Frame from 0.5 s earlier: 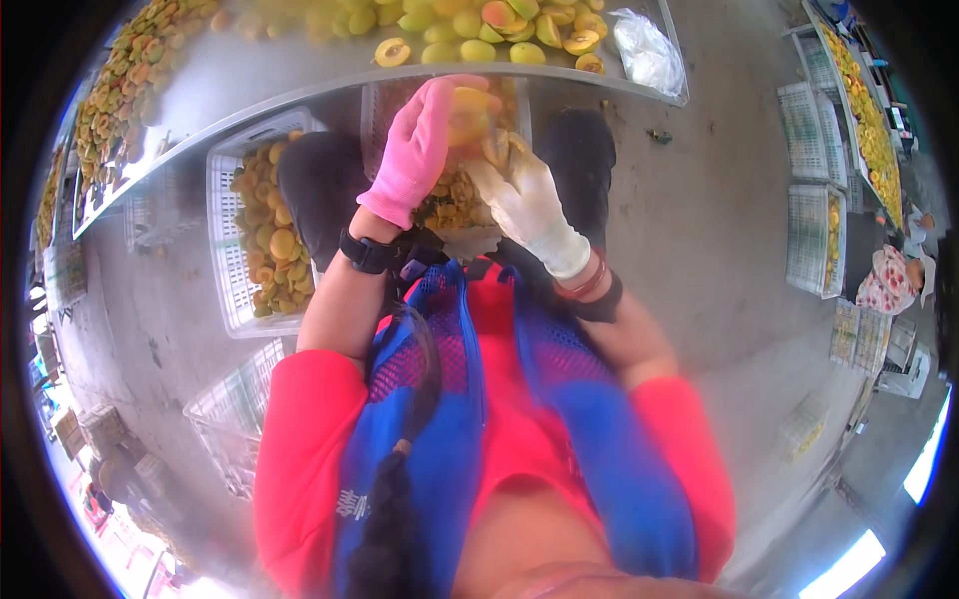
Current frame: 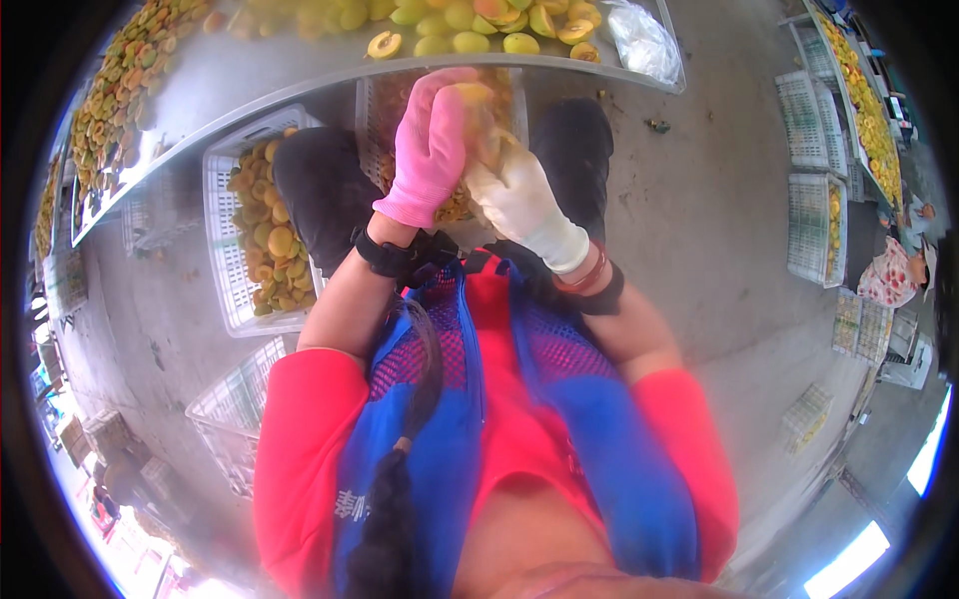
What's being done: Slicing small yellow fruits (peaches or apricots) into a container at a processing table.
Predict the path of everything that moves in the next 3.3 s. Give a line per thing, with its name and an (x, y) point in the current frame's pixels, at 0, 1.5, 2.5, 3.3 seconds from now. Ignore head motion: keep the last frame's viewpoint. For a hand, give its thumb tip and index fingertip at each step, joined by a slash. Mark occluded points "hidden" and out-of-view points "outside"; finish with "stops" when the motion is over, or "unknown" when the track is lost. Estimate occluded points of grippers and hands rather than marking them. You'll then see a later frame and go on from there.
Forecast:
small pitting knife: (490, 147) (470, 170) (463, 172) (477, 133)
yellow peach half: (475, 108) (470, 131) hidden hidden
yellow peach half: (384, 45) (384, 45) (383, 45) (459, 86)
left hand: (449, 92)/(469, 78) (442, 96)/(486, 108) (393, 39)/(357, 39) (433, 64)/(467, 57)
right hand: (463, 162)/(470, 160) (454, 195)/(460, 199) (452, 190)/(453, 189) (463, 152)/(473, 135)

